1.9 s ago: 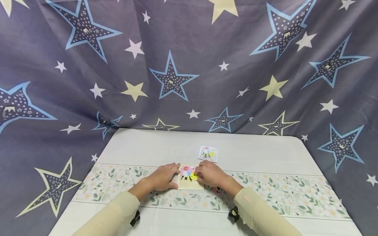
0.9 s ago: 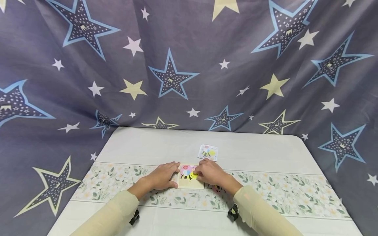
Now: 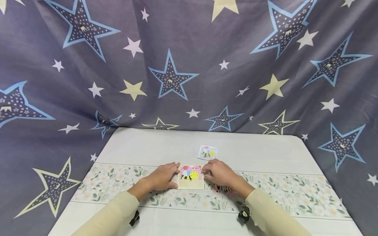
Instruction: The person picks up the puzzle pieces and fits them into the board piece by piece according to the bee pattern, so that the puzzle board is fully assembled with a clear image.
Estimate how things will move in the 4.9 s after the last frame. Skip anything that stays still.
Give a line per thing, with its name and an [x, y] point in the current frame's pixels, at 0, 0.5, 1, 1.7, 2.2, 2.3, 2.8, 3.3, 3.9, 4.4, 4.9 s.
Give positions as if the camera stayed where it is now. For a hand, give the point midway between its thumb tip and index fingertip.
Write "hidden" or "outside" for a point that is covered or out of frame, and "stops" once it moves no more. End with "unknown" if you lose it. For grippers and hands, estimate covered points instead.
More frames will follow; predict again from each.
pink corner puzzle piece with dark dot: [218, 189] [218, 189] [220, 189] [207, 189] [192, 188] [189, 188] [185, 187] [184, 186] [184, 186] stops
right hand: [199, 173] [207, 186] [210, 190] [202, 187] [187, 186] [185, 186] [181, 186] [180, 184] [180, 184] stops

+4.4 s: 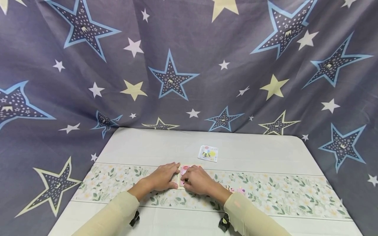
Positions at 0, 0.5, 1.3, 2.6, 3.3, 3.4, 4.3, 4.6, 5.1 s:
pink puzzle piece with bee stripes: [230, 189] [230, 189] [230, 189] [230, 189] [230, 189] [231, 192] [226, 191] [218, 189] [206, 187]
right hand: [179, 181] [178, 182] [180, 182] [220, 181] [228, 191] [228, 192] [222, 190] [214, 187] [201, 185]

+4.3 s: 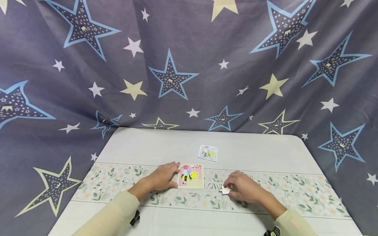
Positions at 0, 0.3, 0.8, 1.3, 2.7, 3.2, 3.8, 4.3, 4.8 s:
pink puzzle piece with bee stripes: [226, 190] [218, 188] [206, 187] [198, 184] [191, 183] stops
right hand: [222, 189] [214, 187] [201, 184] [194, 182] [188, 181] [187, 182] [186, 182] [186, 183] [195, 177]

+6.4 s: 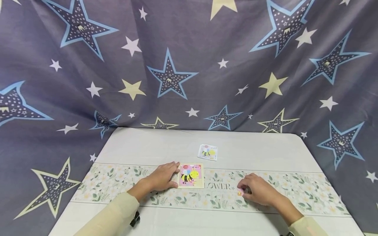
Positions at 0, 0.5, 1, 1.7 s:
pink corner puzzle piece with yellow spot: [242, 191] [238, 189] [224, 185] [203, 184]
right hand: [236, 191] [232, 189] [219, 185] [199, 183]

